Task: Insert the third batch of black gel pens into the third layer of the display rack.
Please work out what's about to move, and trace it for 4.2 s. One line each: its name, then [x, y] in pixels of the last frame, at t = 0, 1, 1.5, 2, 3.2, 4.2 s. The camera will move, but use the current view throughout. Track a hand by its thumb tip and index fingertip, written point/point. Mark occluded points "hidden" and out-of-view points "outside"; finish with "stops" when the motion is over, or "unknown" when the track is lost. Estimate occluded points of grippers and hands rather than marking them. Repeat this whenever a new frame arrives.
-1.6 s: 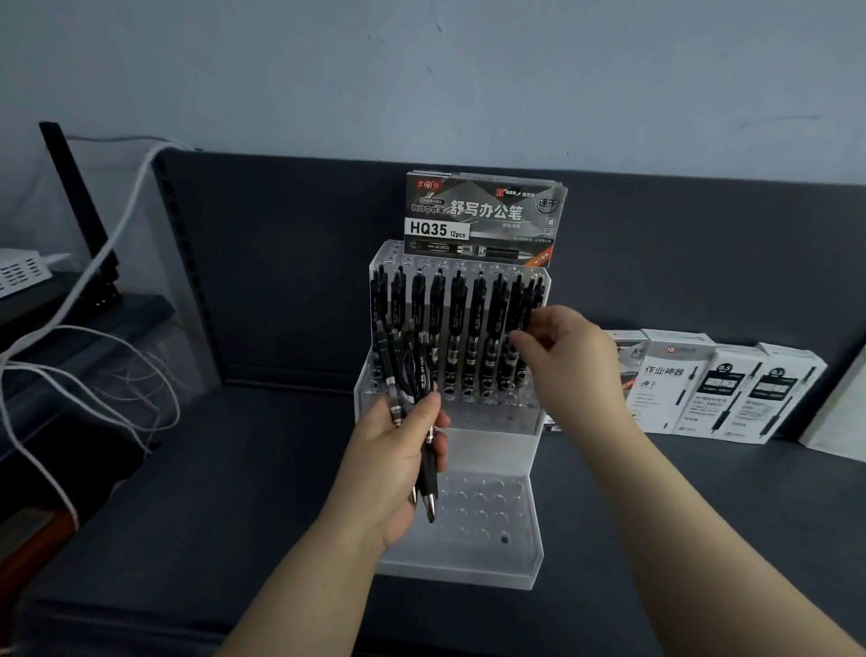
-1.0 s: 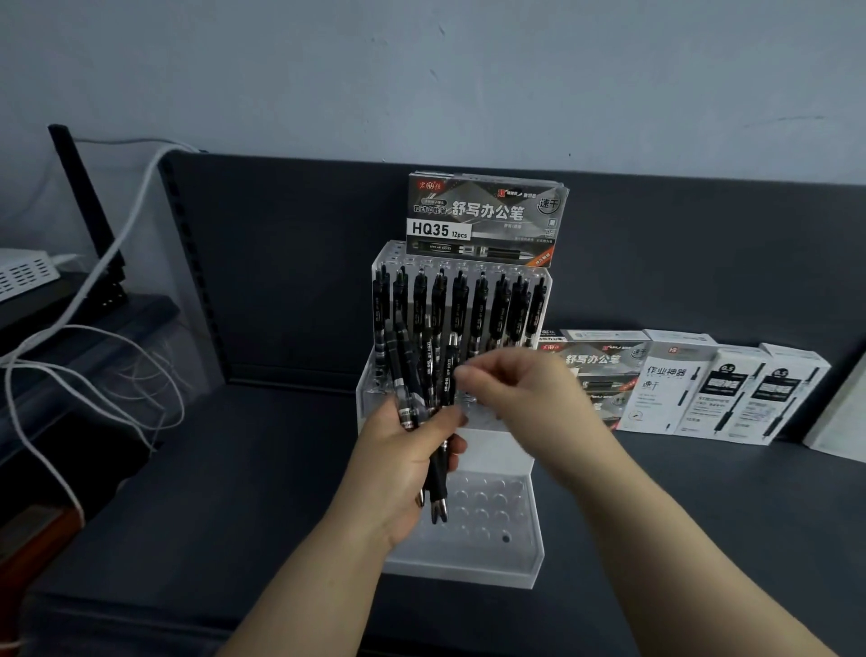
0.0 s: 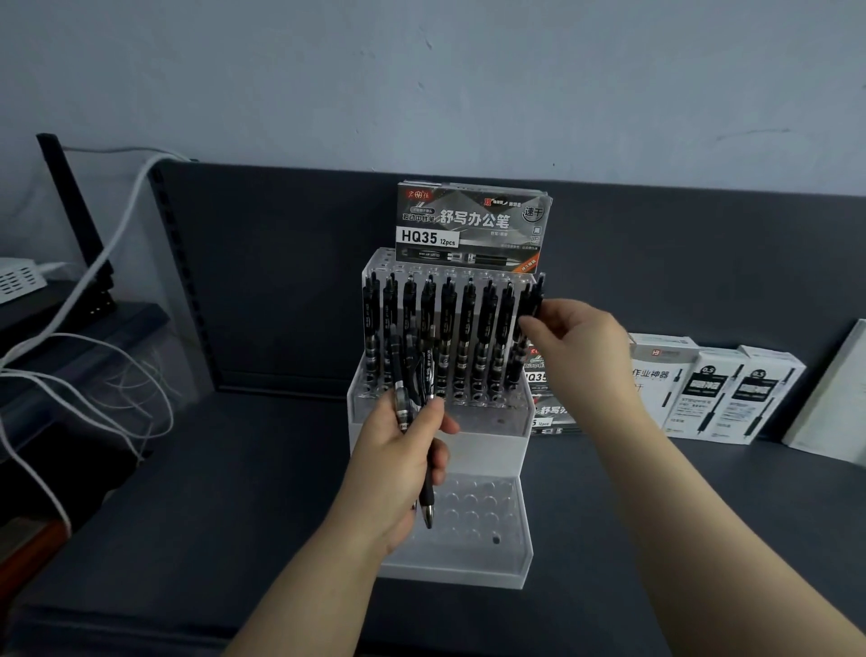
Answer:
bunch of black gel pens: [414, 417] [370, 426] [284, 420] [284, 414] [298, 398] [328, 409]
black gel pen: hidden [407, 392] [379, 313] [368, 337] stops
left hand: [438, 400]/[443, 405] [406, 410]/[413, 395] [295, 388]/[313, 401] [302, 390]/[311, 404] [313, 385]/[334, 376] [343, 389]/[372, 395]
right hand: [524, 313]/[521, 311] [408, 375]/[404, 387] [380, 292]/[386, 277] [363, 318]/[372, 320] [391, 299]/[395, 284] [359, 376]/[349, 372]

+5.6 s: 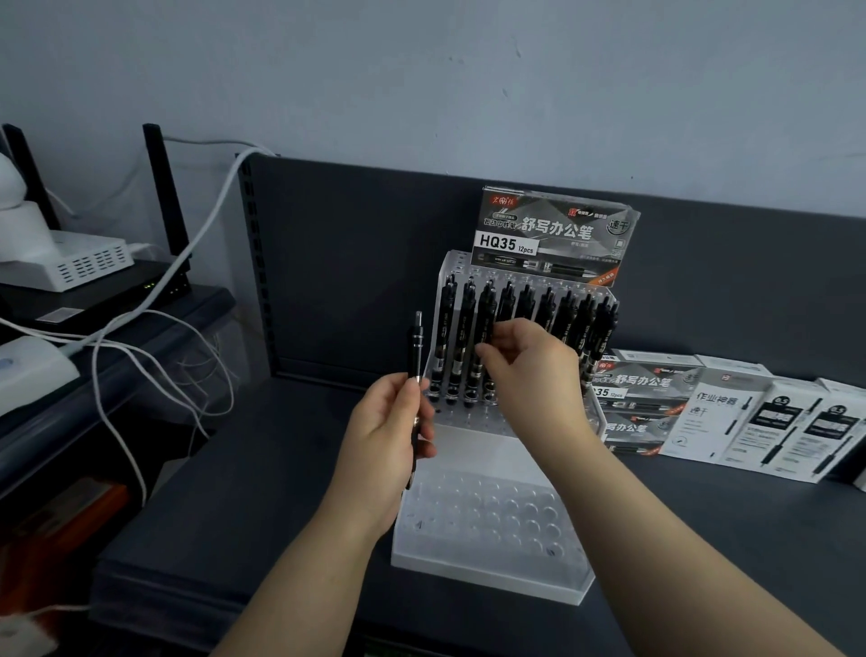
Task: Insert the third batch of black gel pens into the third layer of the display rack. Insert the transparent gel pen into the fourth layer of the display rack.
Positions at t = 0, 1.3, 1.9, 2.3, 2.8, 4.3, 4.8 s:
black gel pen: [414, 396] [502, 339] [501, 344] hidden hidden hidden hidden
left hand: [411, 380]/[436, 383] [454, 415]/[461, 390] [455, 411]/[458, 388] [613, 462]/[599, 425] outside outside outside
right hand: [483, 338]/[488, 322] [508, 321]/[519, 302] [510, 357]/[522, 340] [655, 473]/[657, 426] outside outside outside

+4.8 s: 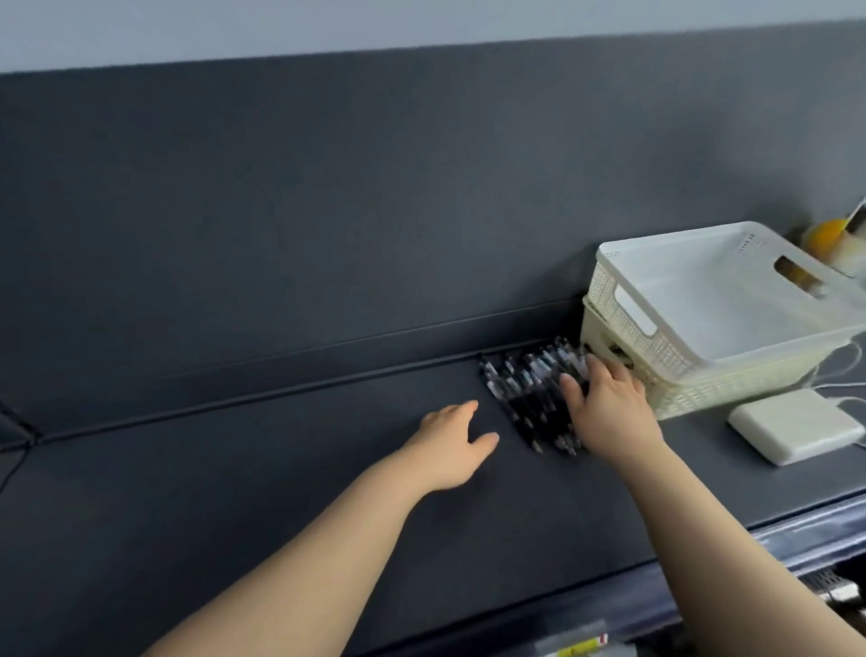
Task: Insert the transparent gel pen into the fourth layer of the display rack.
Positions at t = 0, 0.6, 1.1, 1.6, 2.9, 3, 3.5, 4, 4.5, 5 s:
pile of transparent gel pens: [537, 393] [547, 387] [544, 391] [514, 412] [511, 419] [511, 419] [511, 419] hidden hidden hidden
bunch of transparent gel pens: hidden hidden hidden hidden [432, 410] [427, 410] [223, 500] outside hidden hidden
transparent gel pen: hidden hidden hidden hidden [529, 346] [497, 344] [219, 450] outside hidden hidden
left hand: [496, 429]/[473, 392] [535, 382]/[492, 357] [533, 382]/[492, 356] [490, 385]/[447, 356] [442, 376]/[444, 379] [438, 368]/[438, 371] [217, 446]/[249, 431] outside unknown
right hand: [563, 377]/[589, 357] [550, 381]/[574, 362] [561, 370]/[568, 355] [525, 377]/[530, 346] [525, 361]/[525, 331] [494, 365]/[488, 341] [226, 473]/[214, 463] outside unknown

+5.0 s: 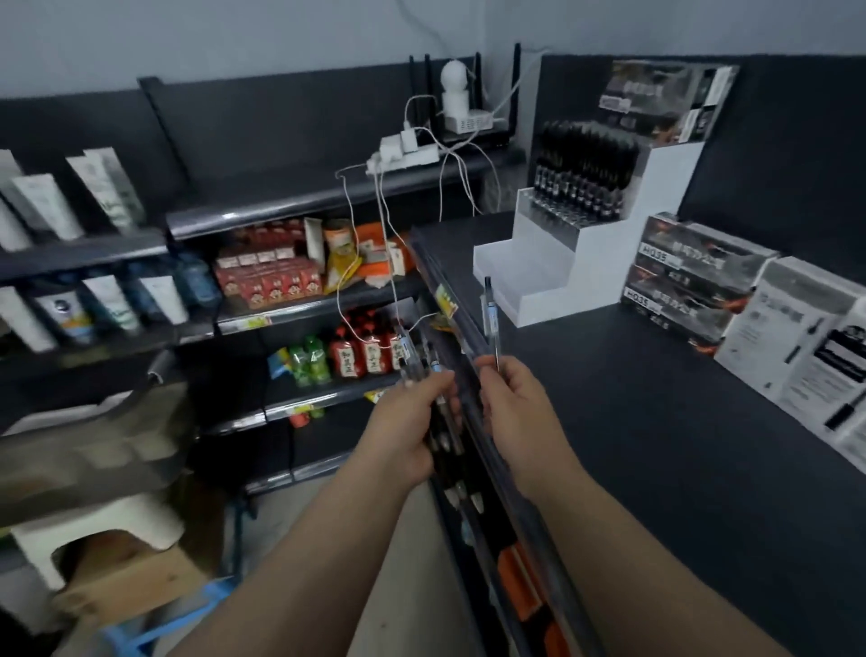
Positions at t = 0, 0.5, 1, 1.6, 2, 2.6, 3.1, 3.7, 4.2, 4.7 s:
bunch of transparent gel pens: [436, 413] [398, 281] [442, 253] [462, 229] [465, 225] [458, 226] [461, 223] stops
transparent gel pen: [494, 341] [417, 275] [489, 228] [513, 196] [508, 215] [496, 212] stops
transparent gel pen: hidden hidden hidden hidden hidden hidden [455, 216] [511, 219] [509, 222] [491, 205]
left hand: [453, 373]/[456, 379] [418, 262]/[414, 262] [460, 233]/[460, 232] [479, 207]/[481, 211] [485, 208]/[485, 209] [478, 209]/[477, 211] [482, 204]/[483, 210] [487, 205]/[483, 207] stops
right hand: [483, 364]/[465, 368] [419, 289]/[409, 289] [490, 235]/[487, 231] [515, 200]/[517, 196] [510, 217]/[511, 221] [500, 215]/[502, 217] [469, 218]/[460, 221] [518, 225]/[523, 226] [515, 231]/[517, 235] [470, 217]/[471, 218]

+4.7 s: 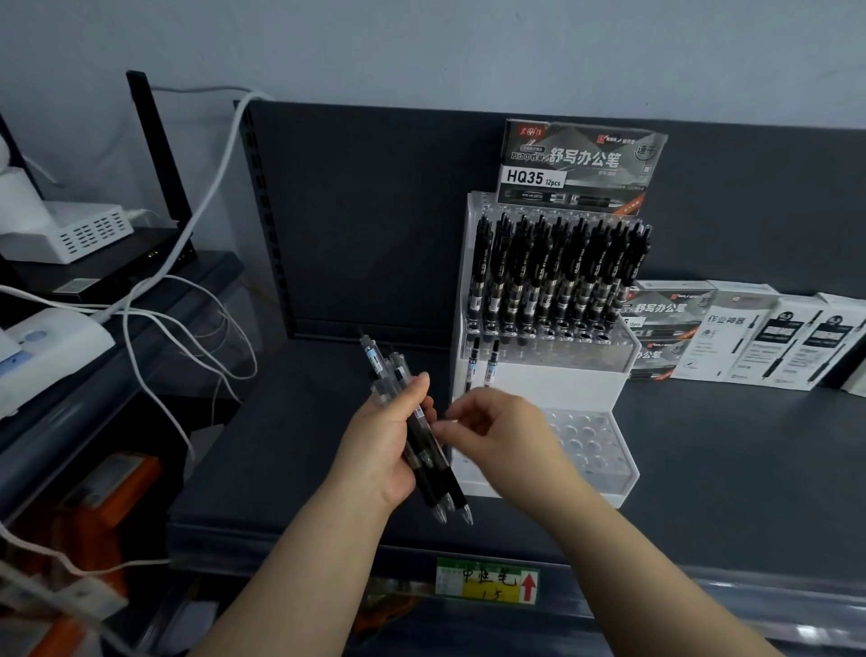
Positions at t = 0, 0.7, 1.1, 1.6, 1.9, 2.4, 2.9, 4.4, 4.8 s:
bunch of transparent gel pens: [414, 431] [410, 426] [420, 423] [417, 426] [419, 429] [428, 433] [430, 426] [467, 449] [471, 454]
transparent gel pen: [436, 440] [505, 383] [517, 363] [504, 384] stops
transparent gel pen: hidden hidden hidden hidden hidden [453, 427] [543, 361] [524, 381] [524, 381]
transparent gel pen: hidden hidden hidden hidden hidden hidden hidden [518, 430] [557, 366]
left hand: [432, 373]/[425, 381] [415, 368]/[426, 376] [438, 373]/[438, 376] [438, 374]/[439, 379] [440, 380]/[443, 388] [458, 381]/[468, 394] [443, 365]/[451, 380] [484, 391]/[496, 389] [476, 384]/[486, 404]
right hand: [433, 420]/[443, 422] [497, 378]/[495, 361] [506, 360]/[512, 353] [497, 393]/[502, 399] [498, 392]/[512, 387] [447, 422]/[453, 431] [542, 370]/[533, 361] [511, 431]/[512, 440] [560, 370]/[547, 362]

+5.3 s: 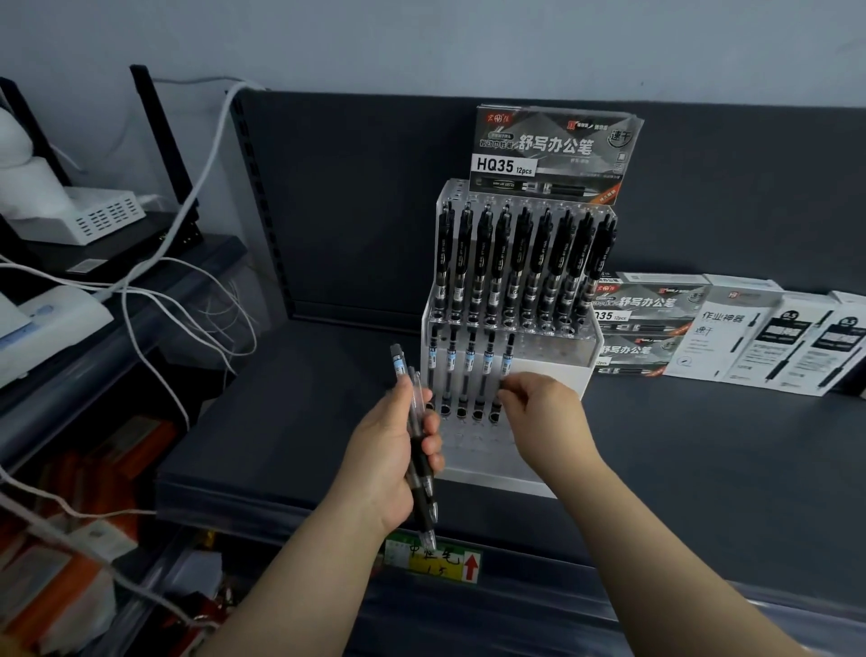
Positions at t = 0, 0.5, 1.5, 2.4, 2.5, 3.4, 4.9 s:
bunch of transparent gel pens: [415, 444] [443, 457] [440, 447] [479, 444] [477, 441] [487, 448] [486, 466]
transparent gel pen: hidden [457, 426] [519, 379] stops
transparent gel pen: hidden hidden hidden [526, 398] [557, 366] [539, 382] [538, 381]
left hand: [413, 372]/[437, 393] [470, 385]/[476, 400] [434, 375]/[450, 390] [482, 372]/[502, 370] [477, 370]/[499, 368] [484, 378]/[508, 378] [478, 398]/[494, 403]
right hand: [506, 386]/[498, 388] [453, 429]/[453, 428] [522, 391]/[513, 387] [521, 406]/[518, 409] [551, 378]/[547, 367] [543, 394]/[550, 393] [560, 399]/[556, 392]

